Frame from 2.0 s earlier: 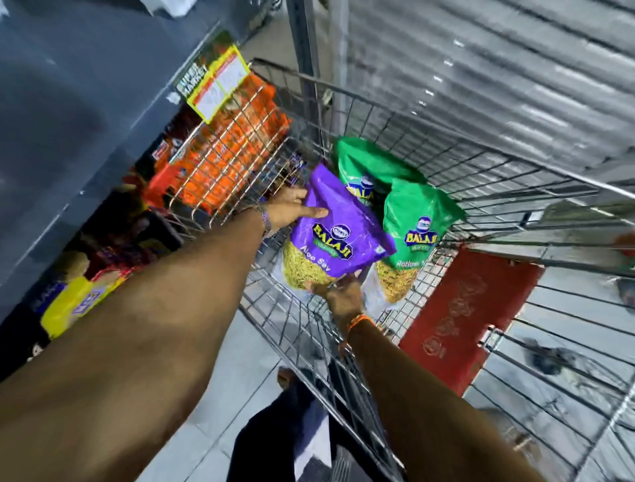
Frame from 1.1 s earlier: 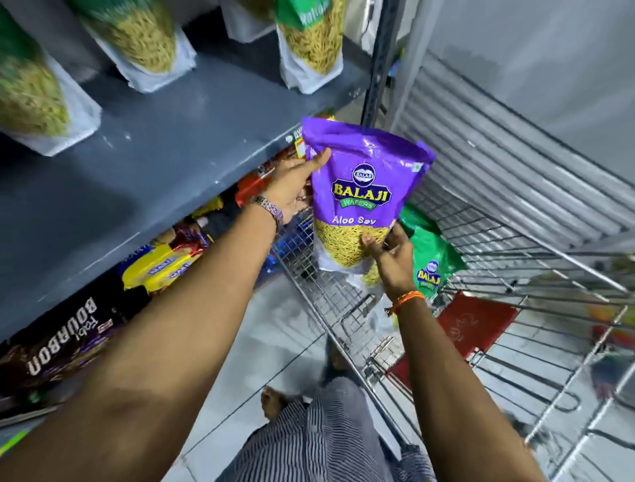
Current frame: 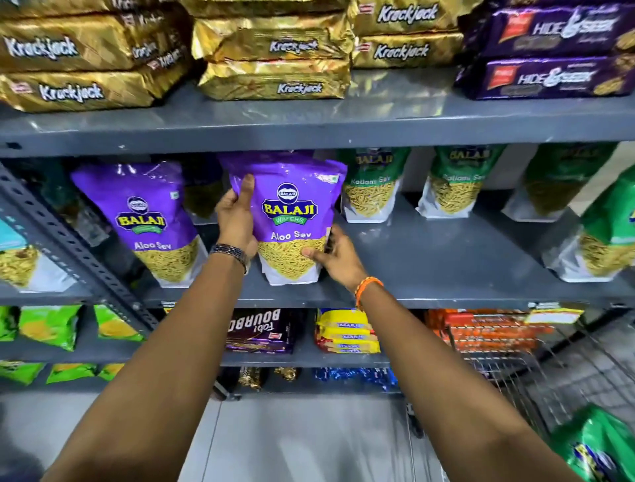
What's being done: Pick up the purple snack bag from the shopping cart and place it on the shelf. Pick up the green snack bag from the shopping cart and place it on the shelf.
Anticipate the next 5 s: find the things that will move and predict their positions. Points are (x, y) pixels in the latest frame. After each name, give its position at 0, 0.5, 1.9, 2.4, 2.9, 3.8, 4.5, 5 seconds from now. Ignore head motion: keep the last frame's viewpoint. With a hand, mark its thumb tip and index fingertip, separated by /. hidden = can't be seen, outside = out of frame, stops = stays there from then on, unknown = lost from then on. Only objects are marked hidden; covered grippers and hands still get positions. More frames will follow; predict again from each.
purple Balaji Aloo Sev snack bag: (289, 219) (262, 222) hidden hidden hidden (259, 226) stops
green Balaji Ratlami Sev snack bag: hidden hidden outside outside outside (598, 295) (512, 215) (514, 215)
left hand: (254, 181)/(256, 190) (228, 192)/(232, 193) (613, 449)/(606, 440) outside outside (569, 244)/(581, 251) (494, 177)/(497, 179) (514, 245)/(493, 234)
right hand: (305, 253)/(317, 230) (279, 259)/(293, 235) outside outside outside (543, 352)/(600, 332) (483, 259)/(526, 236) (555, 326)/(617, 311)

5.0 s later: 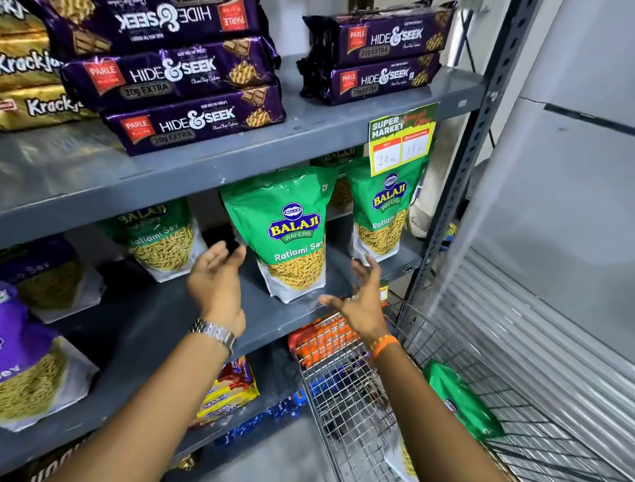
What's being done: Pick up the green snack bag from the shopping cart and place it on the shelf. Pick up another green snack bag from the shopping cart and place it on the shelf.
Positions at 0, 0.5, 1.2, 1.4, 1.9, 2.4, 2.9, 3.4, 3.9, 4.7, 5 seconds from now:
green Balaji Ratlami Sev snack bag: (289, 232) (289, 232) (289, 232) (289, 232) (289, 232) (289, 232) (289, 232) (289, 232) (235, 214) stops
green Balaji Ratlami Sev snack bag: (452, 409) (452, 409) (408, 377) (409, 380) (395, 385) (281, 361) (80, 327) (71, 306) (80, 297) (80, 288) (84, 289)
left hand: (241, 247)/(226, 241) (342, 323)/(339, 324) (405, 369)/(394, 359) (405, 373)/(398, 365) (379, 373)/(374, 364) (268, 336)/(267, 321) (77, 303)/(68, 290) (66, 290)/(60, 281) (134, 342)/(86, 317) (139, 333)/(86, 318) (140, 334)/(87, 316)
right hand: (314, 298)/(355, 255) (393, 393)/(425, 377) (389, 428)/(397, 403) (385, 426)/(396, 403) (381, 439)/(385, 407) (299, 405)/(297, 352) (168, 346)/(162, 291) (137, 334)/(148, 275) (212, 274)/(271, 238) (215, 281)/(269, 232) (215, 280)/(270, 233)

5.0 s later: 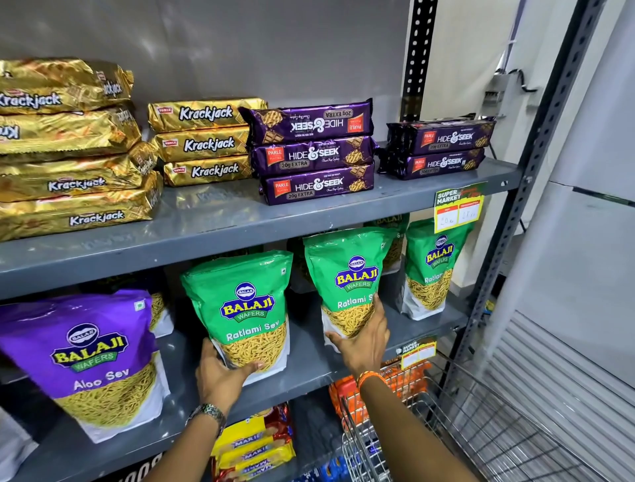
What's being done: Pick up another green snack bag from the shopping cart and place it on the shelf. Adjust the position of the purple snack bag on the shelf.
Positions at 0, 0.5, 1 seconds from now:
left hand: (261, 367)/(229, 341) (262, 370)/(229, 343) (65, 430)/(46, 420)
right hand: (326, 333)/(376, 300) (329, 335)/(384, 306) (172, 394)/(180, 363)

